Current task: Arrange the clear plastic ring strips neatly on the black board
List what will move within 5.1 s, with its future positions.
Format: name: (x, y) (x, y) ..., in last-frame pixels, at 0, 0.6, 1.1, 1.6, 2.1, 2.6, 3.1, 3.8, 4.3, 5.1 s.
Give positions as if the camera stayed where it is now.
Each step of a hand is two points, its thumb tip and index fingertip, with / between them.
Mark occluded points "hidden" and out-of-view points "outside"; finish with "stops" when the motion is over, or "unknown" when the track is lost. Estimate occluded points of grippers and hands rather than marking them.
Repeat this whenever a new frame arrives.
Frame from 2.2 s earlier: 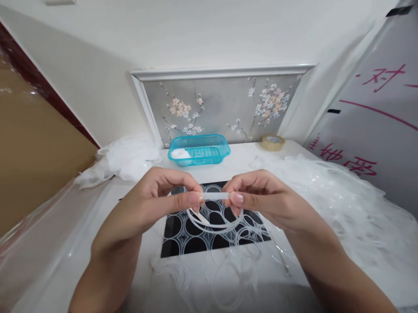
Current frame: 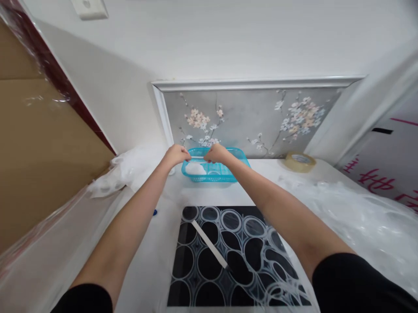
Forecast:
bunch of translucent plastic rings: (197, 160) (216, 167) (219, 167) (214, 175) (214, 175) hidden hidden hidden hidden hidden
white-handled craft knife: (210, 245) (210, 245) (210, 245) (211, 247) (280, 180) (353, 230) (310, 227) (323, 193) (361, 135) (270, 194)
translucent sheet of plastic rings: (235, 265) (235, 265) (235, 265) (235, 265) (232, 268) (232, 257) (257, 188) (233, 187) (241, 163) (230, 231)
left hand: (189, 160)/(190, 160) (216, 168)/(212, 167) (215, 168)/(212, 166) (196, 178)/(198, 177) (266, 252)/(263, 245) (293, 213)/(292, 212) (264, 90)/(273, 87) (194, 88)/(199, 87) (172, 144)/(162, 151) (201, 190)/(196, 188)
right hand: (208, 162)/(209, 162) (222, 176)/(222, 175) (222, 167)/(225, 164) (204, 247)/(213, 241) (269, 176)/(270, 180) (330, 223)/(340, 237) (269, 246)/(294, 241) (292, 198)/(298, 194) (313, 157)/(331, 164) (269, 199)/(275, 202)

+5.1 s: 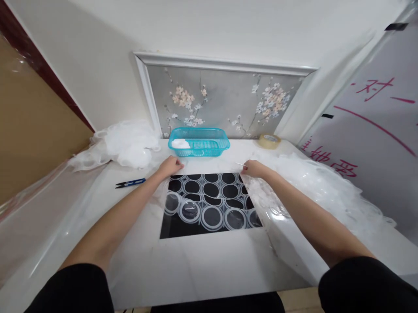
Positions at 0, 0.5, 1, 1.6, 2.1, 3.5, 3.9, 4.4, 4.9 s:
white-handled craft knife: (242, 164) (244, 148) (253, 172) (236, 193) (221, 193) (206, 215) (227, 163) (227, 202) (227, 202)
translucent sheet of plastic rings: (209, 196) (206, 185) (206, 185) (201, 188) (207, 187) stops
left hand: (184, 163)/(180, 163) (174, 157)/(170, 158) (173, 149)/(170, 150) (167, 211)/(170, 212) (162, 224)/(163, 228) (169, 242)/(176, 234) (171, 243)/(177, 235) (198, 255)/(195, 232) (200, 254)/(197, 231)
right hand: (240, 167)/(245, 170) (237, 151)/(240, 148) (239, 162)/(234, 170) (223, 186)/(220, 183) (196, 197)/(197, 195) (176, 224)/(172, 227) (197, 173)/(194, 175) (198, 212)/(196, 215) (198, 214)/(197, 216)

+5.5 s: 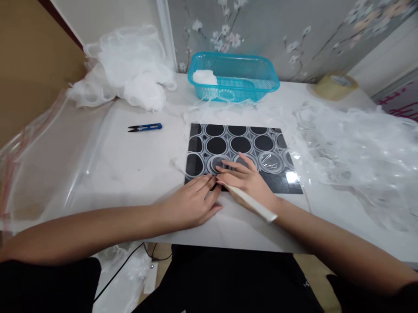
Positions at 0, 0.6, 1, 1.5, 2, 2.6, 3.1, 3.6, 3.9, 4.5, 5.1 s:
white-handled craft knife: (248, 201) (282, 168) (277, 161) (277, 166) (303, 163) (301, 160) (280, 182) (326, 160) (336, 154) (333, 155) (402, 123)
left hand: (222, 208)/(219, 184) (233, 210)/(232, 186) (246, 207)/(243, 183) (245, 206)/(243, 181) (265, 208)/(262, 177) (269, 200)/(263, 173) (267, 200)/(264, 173) (278, 199)/(275, 173) (287, 190)/(280, 165) stops
right hand: (223, 181)/(216, 182) (251, 167)/(245, 169) (250, 165)/(246, 170) (264, 158)/(254, 159) (277, 163)/(270, 167) (279, 159)/(271, 164) (279, 161)/(270, 160) (304, 155)/(293, 158) (304, 153)/(292, 157) (302, 154)/(291, 158) (361, 127)/(351, 128)

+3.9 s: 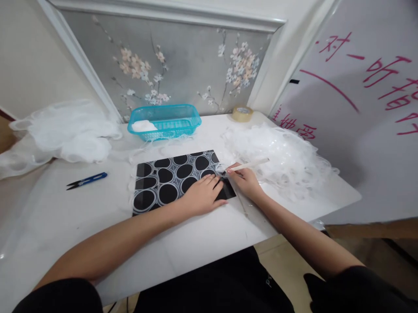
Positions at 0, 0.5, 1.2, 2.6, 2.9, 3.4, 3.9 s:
white-handled craft knife: (247, 165) (246, 167) (268, 139) (287, 132) (232, 172) (225, 178) (222, 180)
left hand: (229, 202)/(223, 182) (229, 202)/(223, 179) (229, 204)/(222, 182) (229, 208)/(225, 184) (219, 217)/(212, 193) stops
right hand: (229, 170)/(226, 174) (228, 172)/(225, 176) (253, 145)/(250, 146) (258, 139)/(249, 140) (216, 175)/(214, 180) (211, 181)/(210, 185) (212, 182)/(210, 186)

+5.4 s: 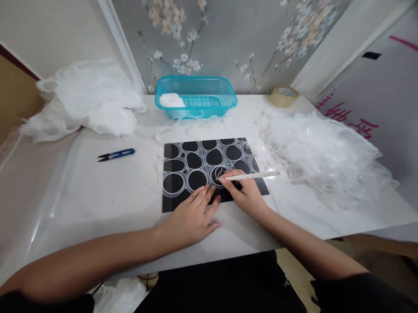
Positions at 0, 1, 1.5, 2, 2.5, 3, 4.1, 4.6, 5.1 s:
white-handled craft knife: (250, 176) (248, 177) (298, 136) (220, 181) (223, 183) (214, 209) (269, 138) (279, 142) (249, 161)
left hand: (222, 225)/(219, 198) (221, 224)/(219, 197) (220, 226)/(220, 197) (212, 233)/(204, 208) (213, 233)/(207, 207) (213, 238)/(206, 207) (201, 184)/(200, 171) (220, 145)/(220, 150) (212, 171)/(211, 163)
right hand: (222, 180)/(219, 182) (223, 181)/(221, 184) (268, 142)/(259, 141) (196, 189)/(194, 194) (199, 190)/(196, 193) (199, 198)/(192, 199) (245, 134)/(243, 138) (268, 137)/(262, 141) (239, 153)/(229, 158)

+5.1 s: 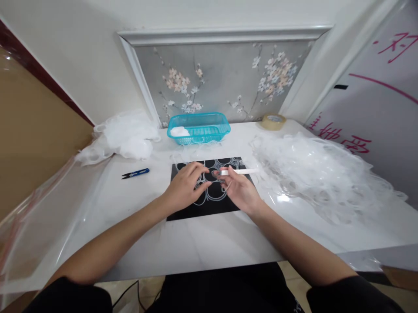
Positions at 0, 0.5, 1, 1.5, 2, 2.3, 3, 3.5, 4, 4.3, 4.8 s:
white-handled craft knife: (236, 172) (231, 179) (220, 187) (219, 190) (225, 183) (225, 183) (225, 184) (224, 184) (225, 184) (225, 185) (222, 190)
left hand: (208, 181)/(208, 175) (195, 195)/(197, 198) (195, 199)/(194, 204) (197, 197)/(196, 200) (191, 192)/(188, 196) (197, 199)/(193, 205) (199, 201)/(199, 204) stops
right hand: (228, 166)/(221, 171) (213, 180)/(211, 181) (199, 203)/(199, 205) (198, 210)/(197, 210) (204, 198)/(204, 198) (203, 192)/(206, 199) (201, 192)/(205, 200) (200, 194)/(206, 202) (200, 193)/(205, 199) (200, 194)/(205, 201) (199, 197)/(201, 203)

